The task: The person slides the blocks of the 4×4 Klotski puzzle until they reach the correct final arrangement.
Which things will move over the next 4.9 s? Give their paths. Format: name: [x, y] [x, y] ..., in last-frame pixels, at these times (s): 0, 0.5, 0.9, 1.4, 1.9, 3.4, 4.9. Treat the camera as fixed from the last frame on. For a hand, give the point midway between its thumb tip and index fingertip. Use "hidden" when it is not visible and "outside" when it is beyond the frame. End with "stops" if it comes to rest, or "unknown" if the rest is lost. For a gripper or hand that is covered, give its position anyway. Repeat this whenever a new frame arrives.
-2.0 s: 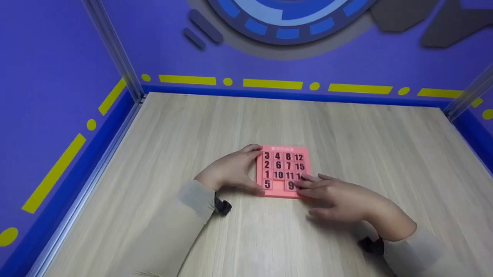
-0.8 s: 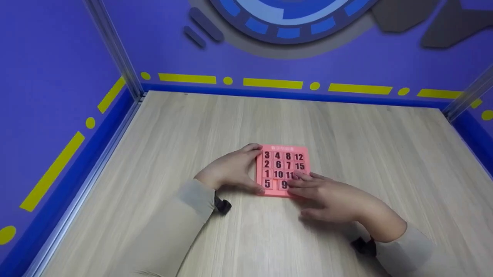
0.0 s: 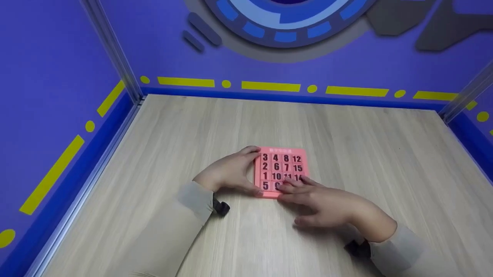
pink number 13 tile: hidden [300, 188] [300, 188] [295, 188] [288, 187] stops
pink number 14 tile: [298, 178] [298, 178] [298, 178] [298, 178] [298, 178] [298, 179] [299, 188]
right hand: [289, 211] [309, 201] [314, 204] [306, 204] [299, 202] [306, 194] [305, 200]

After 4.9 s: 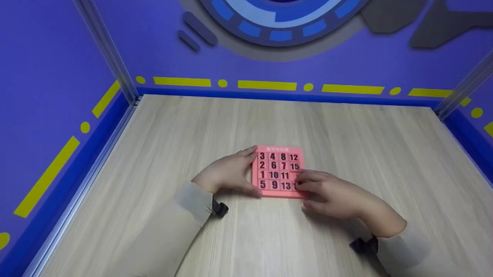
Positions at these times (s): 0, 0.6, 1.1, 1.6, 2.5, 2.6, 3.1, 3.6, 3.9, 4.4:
pink number 15 tile: [295, 166] [295, 167] [295, 168] [296, 175] [297, 179] stops
pink number 12 tile: [293, 157] [293, 157] [293, 157] [293, 157] [295, 160] [296, 161] [295, 164] [296, 170] stops
right hand: [302, 198] [302, 176] [301, 179] [302, 183] [302, 172] [302, 172] [302, 175] [301, 179] [302, 179] [300, 174]

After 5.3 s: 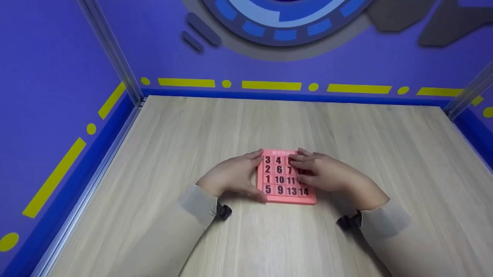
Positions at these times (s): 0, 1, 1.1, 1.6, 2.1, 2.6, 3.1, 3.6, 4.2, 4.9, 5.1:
pink number 8 tile: [290, 161] [290, 161] [290, 161] [295, 161] [300, 162] stops
pink number 4 tile: [278, 160] [278, 160] [278, 160] [278, 160] [278, 160] [278, 160] [278, 159] [286, 160] stops
right hand: [295, 171] [294, 172] [292, 173] [296, 173] [302, 173] [304, 170] [282, 172] [286, 173] [294, 172] [284, 167] [274, 169]

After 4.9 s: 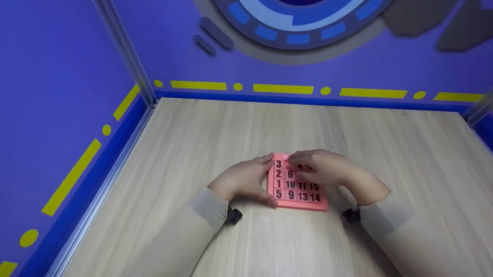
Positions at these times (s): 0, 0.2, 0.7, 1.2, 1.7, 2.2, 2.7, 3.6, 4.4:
pink number 3 tile: [279, 164] [279, 164] [285, 164] [290, 165] hidden hidden hidden [289, 165] [289, 165]
right hand: [295, 172] [285, 174] [287, 177] [295, 177] [289, 181] [287, 186] [286, 181] [288, 197] [289, 197]

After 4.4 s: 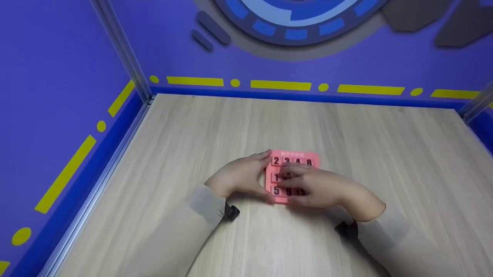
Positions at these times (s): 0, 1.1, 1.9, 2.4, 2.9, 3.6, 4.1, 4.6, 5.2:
pink number 9 tile: [289, 192] [289, 192] [289, 192] [289, 192] [288, 191] [283, 191] [277, 190] stops
pink number 5 tile: [277, 191] [276, 190] [276, 183] stops
right hand: [286, 193] [285, 203] [283, 203] [288, 200] [299, 207] [295, 208] [292, 211] [309, 206] [307, 209]

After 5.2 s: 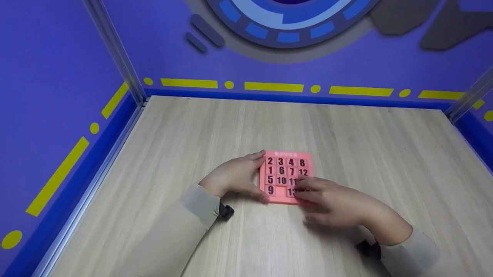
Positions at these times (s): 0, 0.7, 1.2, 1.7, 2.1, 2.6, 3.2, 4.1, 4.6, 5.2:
pink number 13 tile: [292, 192] [284, 191] stops
pink number 14 tile: hidden hidden [305, 193] [305, 193] [301, 192] [293, 193] stops
pink number 15 tile: hidden [304, 182] [304, 182] [304, 182] [304, 182] [304, 182] [304, 183] [306, 193] stops
right hand: [301, 207] [298, 212] [311, 207] [317, 210] [313, 211] [308, 212] [311, 203] [314, 207] [310, 188] [311, 195]

